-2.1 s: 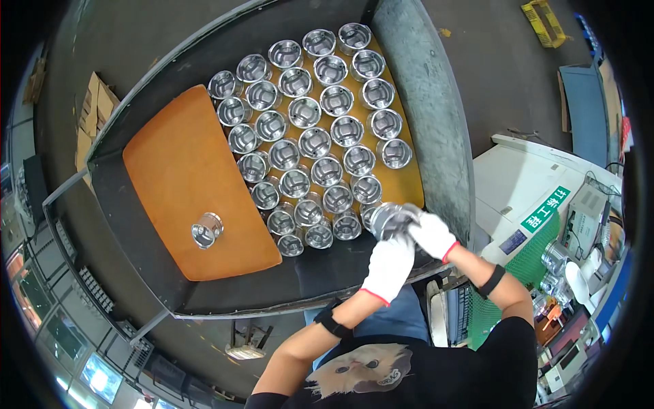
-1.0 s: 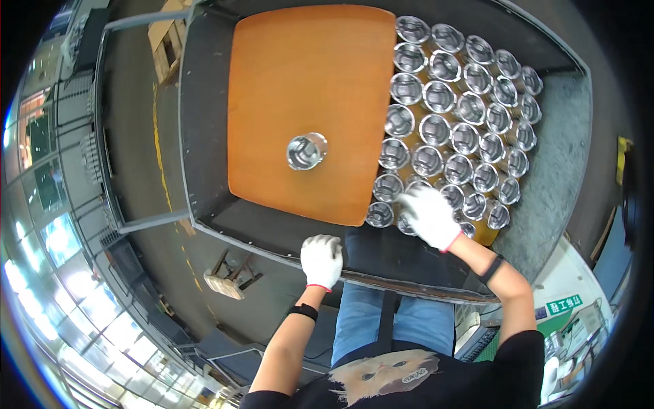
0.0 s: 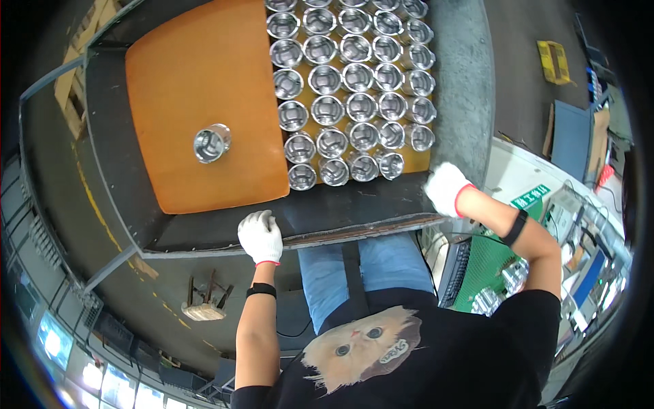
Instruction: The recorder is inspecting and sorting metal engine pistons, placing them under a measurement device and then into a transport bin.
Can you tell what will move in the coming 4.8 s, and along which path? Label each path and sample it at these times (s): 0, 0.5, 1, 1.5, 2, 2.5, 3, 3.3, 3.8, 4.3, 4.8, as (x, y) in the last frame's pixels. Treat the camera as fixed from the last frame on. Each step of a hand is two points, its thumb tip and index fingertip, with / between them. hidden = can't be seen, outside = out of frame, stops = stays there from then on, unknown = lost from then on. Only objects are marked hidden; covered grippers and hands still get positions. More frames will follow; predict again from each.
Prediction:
metal engine piston: (212, 143) (212, 143) (217, 142) (383, 180) (417, 171) (414, 169) (420, 166) stops
metal engine piston: hidden hidden hidden hidden hidden hidden (488, 303) (488, 303) (488, 303) (481, 291) (499, 308)
left hand: (271, 218)/(270, 215) (276, 220)/(274, 219) (277, 222)/(275, 217) (272, 220)/(270, 217) (265, 224)/(264, 222) (264, 224)/(264, 222) (267, 213)/(266, 211) (267, 200)/(260, 200) (293, 159)/(286, 152) (458, 268)/(454, 256) (499, 275)/(491, 280)
right hand: (436, 200)/(438, 197) (246, 206)/(235, 190) (219, 158)/(220, 156) (386, 195)/(379, 182) (421, 184)/(417, 171) (414, 173)/(412, 173) (438, 162)/(440, 148) (430, 259)/(439, 239) (425, 302)/(432, 295) (466, 289)/(473, 287) (500, 312)/(499, 298)

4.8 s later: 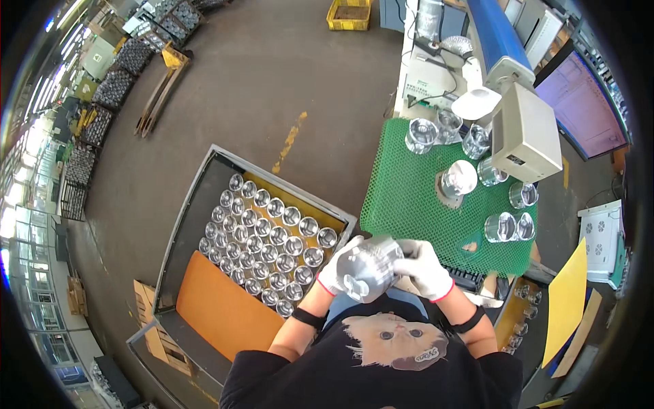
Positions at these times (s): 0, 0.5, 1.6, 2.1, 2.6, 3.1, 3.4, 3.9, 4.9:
metal engine piston: (369, 268) (431, 251) (458, 180) (456, 181) (454, 185) (458, 178) (458, 184) stops
metal engine piston: (459, 179) (459, 179) (335, 259) (333, 280) (344, 273) (350, 265) (364, 273) (371, 273) (393, 250)
left hand: (361, 245)/(385, 246) (419, 233)/(429, 242) (329, 252)/(322, 241) (324, 276)/(320, 263) (335, 270)/(332, 259) (343, 260)/(343, 246) (360, 264)/(361, 254) (371, 260)/(373, 252) (319, 266)/(325, 259)
right hand: (391, 263)/(383, 255) (428, 266)/(440, 226) (443, 187)/(457, 165) (444, 186)/(459, 165) (445, 194)/(449, 169) (443, 186)/(455, 172) (421, 288)/(428, 279) (408, 291)/(413, 283) (388, 243)/(388, 240)

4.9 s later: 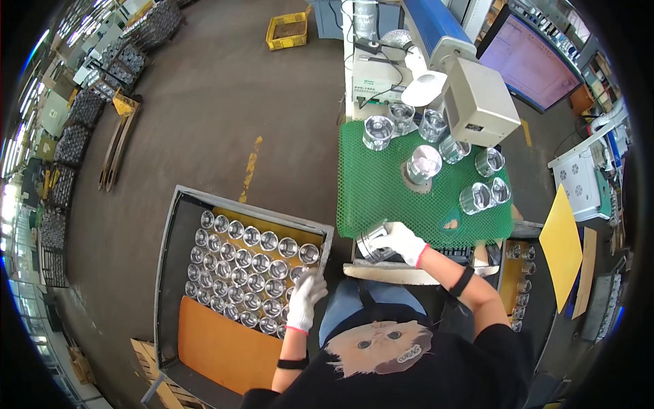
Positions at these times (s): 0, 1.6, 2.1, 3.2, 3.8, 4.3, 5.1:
metal engine piston: (376, 243) (373, 158) stops
metal engine piston: (475, 198) (450, 252) (346, 261) (395, 250) (352, 243) (373, 255) (435, 249)
left hand: (308, 279)/(311, 271) (305, 264)/(306, 259) (320, 244)/(333, 234) (376, 244)/(384, 239) (331, 248)/(341, 232) (362, 248)/(368, 240) (243, 220)/(249, 217)
right hand: (370, 238)/(368, 236) (447, 246)/(452, 242) (370, 255)/(359, 243) (412, 235)/(403, 234) (406, 245)/(397, 234) (374, 254)/(367, 228) (441, 242)/(437, 232)

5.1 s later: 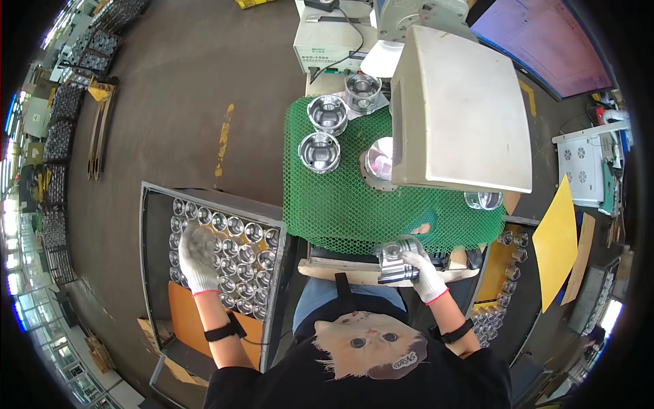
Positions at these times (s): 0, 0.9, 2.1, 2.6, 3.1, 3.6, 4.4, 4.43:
metal engine piston: (381, 161) (387, 154) (284, 279) (321, 290) (325, 190) (314, 198) stops
metal engine piston: (399, 260) (425, 252) (385, 160) stops
yellow divider sheet: (556, 241) (556, 241) (556, 241) (556, 241) (556, 241) (556, 241) (561, 255) (560, 256)
left hand: (186, 234)/(196, 226) (398, 171)/(383, 131) (278, 276)/(277, 255) (302, 267)/(326, 267) (266, 270)/(283, 261) (327, 258)/(338, 257) (460, 268)/(457, 265) (464, 269)/(461, 265)
right hand: (404, 256)/(404, 237) (432, 246)/(436, 230) (376, 206)/(389, 185) (338, 287)/(336, 282) (336, 190)/(340, 189) (412, 276)/(404, 274) (516, 232)/(511, 223) (516, 232)/(512, 223)

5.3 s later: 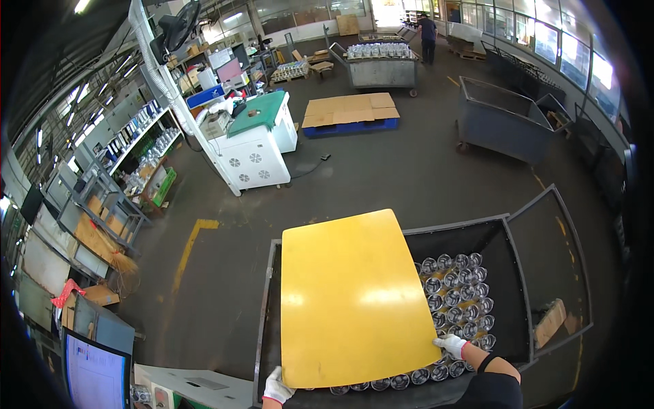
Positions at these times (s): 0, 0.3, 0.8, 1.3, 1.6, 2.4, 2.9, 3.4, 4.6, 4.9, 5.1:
yellow divider sheet: (353, 302) (358, 304) (366, 290) (295, 372) hidden hidden hidden outside hidden hidden hidden
left hand: (276, 367)/(289, 364) (301, 368)/(305, 364) outside/(332, 407) unknown
right hand: (434, 340)/(433, 341) (436, 320)/(432, 324) (430, 316)/(428, 324) (343, 374)/(335, 380) outside unknown

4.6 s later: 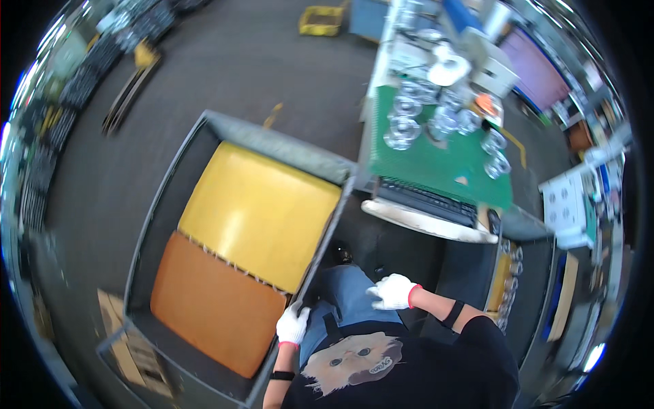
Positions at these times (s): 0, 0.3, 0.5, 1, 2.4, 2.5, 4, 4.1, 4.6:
metal engine piston: (442, 123) (442, 123) (442, 123) (442, 123) (435, 119) (430, 133) (430, 203) (429, 204) (423, 208)
metal engine piston: (497, 166) (497, 166) (497, 166) (475, 182) (470, 174) hidden (451, 119) stops
left hand: (308, 307)/(299, 302) (325, 258)/(317, 252) (362, 212)/(355, 207) (393, 192)/(391, 195) (446, 122)/(429, 107) (439, 133)/(422, 111) (439, 173)/(432, 164) (423, 165)/(425, 171) (388, 189)/(389, 194)
right hand: (373, 304)/(371, 292) (436, 248)/(437, 238) (484, 191)/(489, 181) (470, 189)/(472, 185) (477, 168)/(474, 169) (452, 156)/(457, 150) (444, 189)/(426, 189) (448, 184)/(429, 185) (428, 195)/(422, 199)

